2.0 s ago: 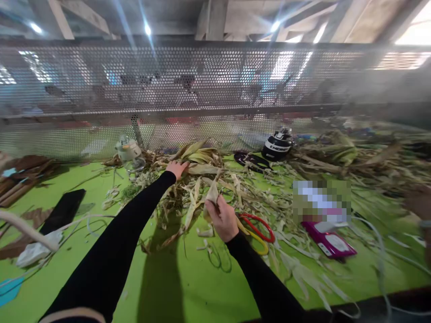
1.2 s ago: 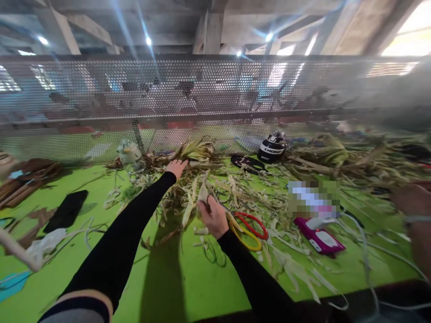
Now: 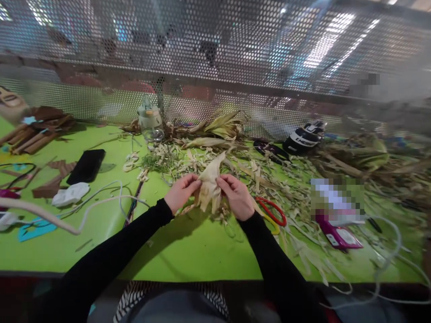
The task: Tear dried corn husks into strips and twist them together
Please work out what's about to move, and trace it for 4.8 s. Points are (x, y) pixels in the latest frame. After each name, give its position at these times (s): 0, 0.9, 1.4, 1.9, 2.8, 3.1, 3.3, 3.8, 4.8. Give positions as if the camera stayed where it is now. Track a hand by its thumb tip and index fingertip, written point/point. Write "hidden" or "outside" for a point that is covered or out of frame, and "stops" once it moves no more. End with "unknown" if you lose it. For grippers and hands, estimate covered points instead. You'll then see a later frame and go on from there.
pale dried corn husk: (210, 182) (211, 205) (215, 193) (216, 197) (217, 204) (212, 209) (211, 208) (214, 215) (216, 195)
left hand: (205, 181)/(201, 182) (209, 184)/(204, 187) (197, 173)/(198, 182) (206, 182)/(207, 188) (218, 195)/(207, 201) (211, 186)/(204, 193) (210, 188)/(203, 197) (211, 194)/(204, 202) (215, 196)/(210, 198)
right hand: (217, 179)/(216, 181) (212, 185)/(216, 199) (221, 181)/(225, 196) (223, 179)/(226, 190) (225, 179)/(225, 194) (214, 187)/(222, 203) (212, 188)/(212, 192) (211, 189)/(210, 193) (218, 184)/(220, 183)

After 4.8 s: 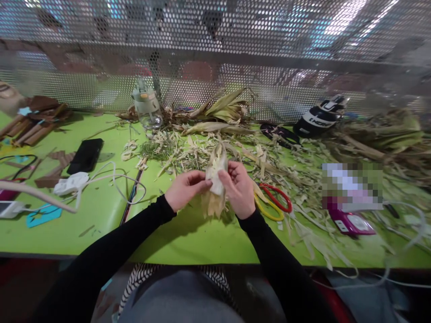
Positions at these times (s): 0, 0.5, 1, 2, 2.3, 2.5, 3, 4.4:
pale dried corn husk: (216, 181) (211, 177) (209, 179) (207, 184) (203, 184) (204, 184) (203, 183) (206, 181)
left hand: (215, 183)/(210, 185) (207, 171)/(202, 176) (198, 164)/(197, 168) (209, 182)/(206, 182) (205, 182)/(202, 184) (202, 182)/(200, 183) (202, 181)/(195, 184) (203, 180)/(200, 179)
right hand: (219, 170)/(221, 169) (213, 175)/(215, 179) unknown

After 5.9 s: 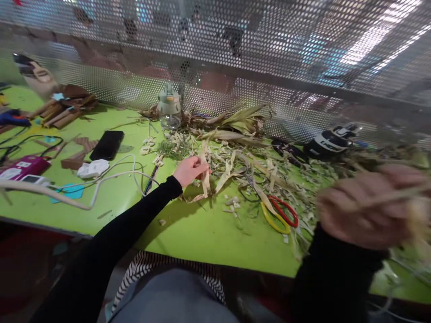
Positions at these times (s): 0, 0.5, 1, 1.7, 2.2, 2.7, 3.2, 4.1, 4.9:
pale dried corn husk: (407, 202) (252, 180) (257, 177) (251, 169) (230, 179) (227, 182) (233, 174) (220, 179) (217, 176)
left hand: (209, 165)/(208, 167) (207, 161)/(209, 164) (220, 170)/(221, 176) (204, 148)/(197, 160) (227, 171)/(218, 169) (222, 179)/(215, 181) (178, 132)/(173, 131) (218, 179)/(213, 179) (214, 181)/(210, 179)
right hand: (384, 178)/(320, 190) (248, 171)/(251, 176) (245, 159)/(248, 160) (252, 162)/(256, 163) (225, 171)/(227, 177) (225, 172)/(225, 180) (233, 168)/(232, 177) (218, 181)/(222, 186) (219, 180)/(215, 183)

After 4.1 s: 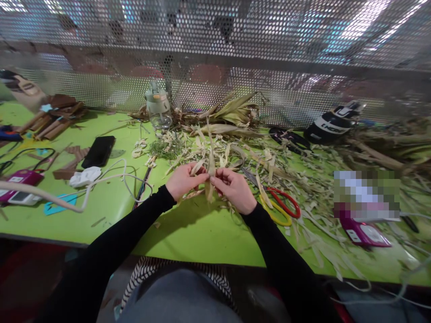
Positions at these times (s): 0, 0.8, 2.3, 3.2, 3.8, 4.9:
pale dried corn husk: (211, 175) (209, 172) (200, 170) (198, 174) (212, 177) (210, 182)
left hand: (209, 175)/(205, 176) (207, 178)/(203, 176) (205, 169)/(200, 171) (199, 165)/(202, 163) (202, 167)/(201, 165) (201, 167)/(207, 172)

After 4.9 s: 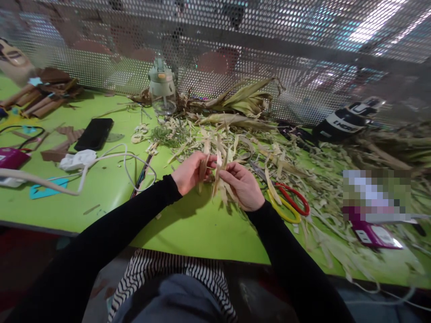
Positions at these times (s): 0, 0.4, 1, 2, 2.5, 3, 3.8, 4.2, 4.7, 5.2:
pale dried corn husk: (220, 172) (261, 162) (223, 170) (228, 175) (229, 179) (235, 180) (215, 176) (214, 170) (219, 169) (217, 168)
left hand: (210, 156)/(217, 161) (207, 159)/(211, 160) (217, 164)/(214, 165) (218, 176)/(218, 177) (220, 171)/(215, 173) (229, 185)/(225, 186) (209, 147)/(213, 153) (207, 149)/(210, 153) (219, 167)/(212, 167) (218, 177)/(212, 176)
right hand: (219, 171)/(225, 172) (242, 174)/(247, 172) (224, 169)/(223, 167) (219, 172)/(222, 172) (220, 174)/(224, 174) (234, 161)/(235, 165) (213, 182)/(216, 186) (216, 177)/(218, 182) (223, 171)/(219, 175) (221, 174)/(221, 177)

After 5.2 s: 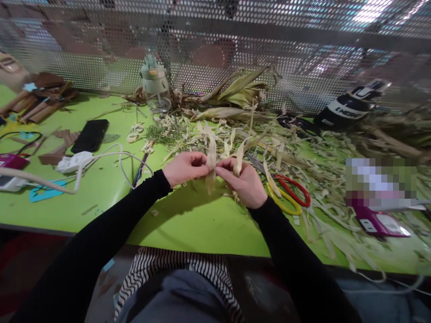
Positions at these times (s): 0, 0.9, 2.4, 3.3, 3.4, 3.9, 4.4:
pale dried corn husk: (212, 162) (221, 164) (264, 155) (219, 160) (216, 159) (214, 160) (203, 150)
left hand: (213, 171)/(207, 171) (215, 169)/(210, 171) (214, 155)/(217, 163) (211, 156)/(210, 159) (211, 159)/(211, 160) (212, 156)/(214, 160) (209, 160)/(207, 157)
right hand: (215, 168)/(216, 172) (217, 172)/(221, 179) (237, 162)/(244, 170) (212, 147)/(203, 151) (209, 145)/(200, 151) (210, 146)/(204, 143) (241, 129)/(216, 144)

